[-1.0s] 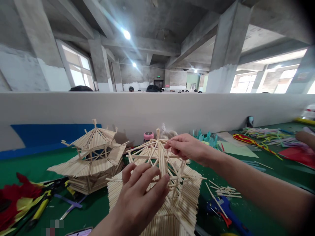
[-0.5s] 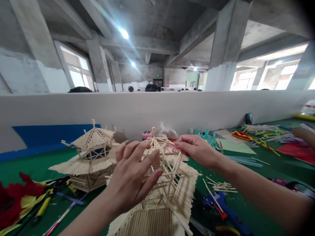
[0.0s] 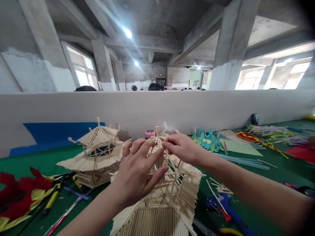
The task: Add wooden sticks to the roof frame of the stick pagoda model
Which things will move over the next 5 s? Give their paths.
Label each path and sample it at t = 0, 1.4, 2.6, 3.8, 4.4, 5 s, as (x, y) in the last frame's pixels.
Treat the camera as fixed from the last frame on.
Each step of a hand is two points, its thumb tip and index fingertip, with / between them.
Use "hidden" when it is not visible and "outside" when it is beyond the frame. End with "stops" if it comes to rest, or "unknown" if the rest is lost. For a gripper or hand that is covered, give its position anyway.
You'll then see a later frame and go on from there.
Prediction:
left hand: (163, 169)/(165, 151) (163, 167)/(164, 152) (163, 169)/(165, 152) (164, 183)/(164, 161) (164, 181)/(165, 161) (164, 180)/(165, 160)
right hand: (164, 143)/(168, 153) (170, 140)/(167, 144) (160, 143)/(164, 156) (170, 148)/(161, 144) (168, 148)/(159, 147) (171, 144)/(163, 140)

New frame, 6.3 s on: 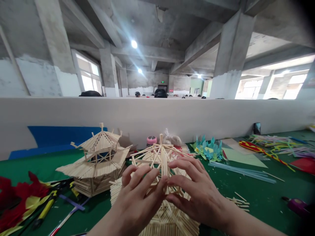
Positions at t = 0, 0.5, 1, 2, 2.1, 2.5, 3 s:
left hand: (161, 190)/(167, 182) (166, 184)/(171, 170) (164, 184)/(172, 170) (166, 183)/(173, 170) (167, 186)/(173, 173) (168, 191)/(174, 178) (166, 191)/(174, 179)
right hand: (170, 196)/(166, 184) (180, 167)/(173, 156) (166, 152)/(161, 145) stops

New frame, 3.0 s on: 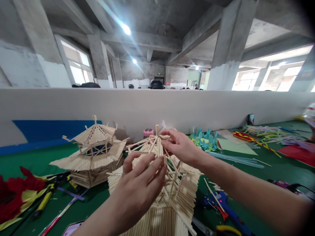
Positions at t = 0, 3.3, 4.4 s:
small bunch of wooden sticks: (160, 152) (161, 161) (161, 158)
left hand: (162, 179)/(169, 167) (170, 211)/(173, 203) (162, 191)/(171, 181)
right hand: (161, 141)/(158, 136) (188, 150)/(182, 145) (166, 151)/(161, 146)

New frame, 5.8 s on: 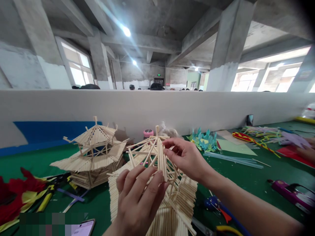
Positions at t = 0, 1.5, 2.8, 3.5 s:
left hand: (163, 181)/(163, 176) (164, 186)/(167, 178) (164, 186)/(168, 178) (161, 189)/(168, 179)

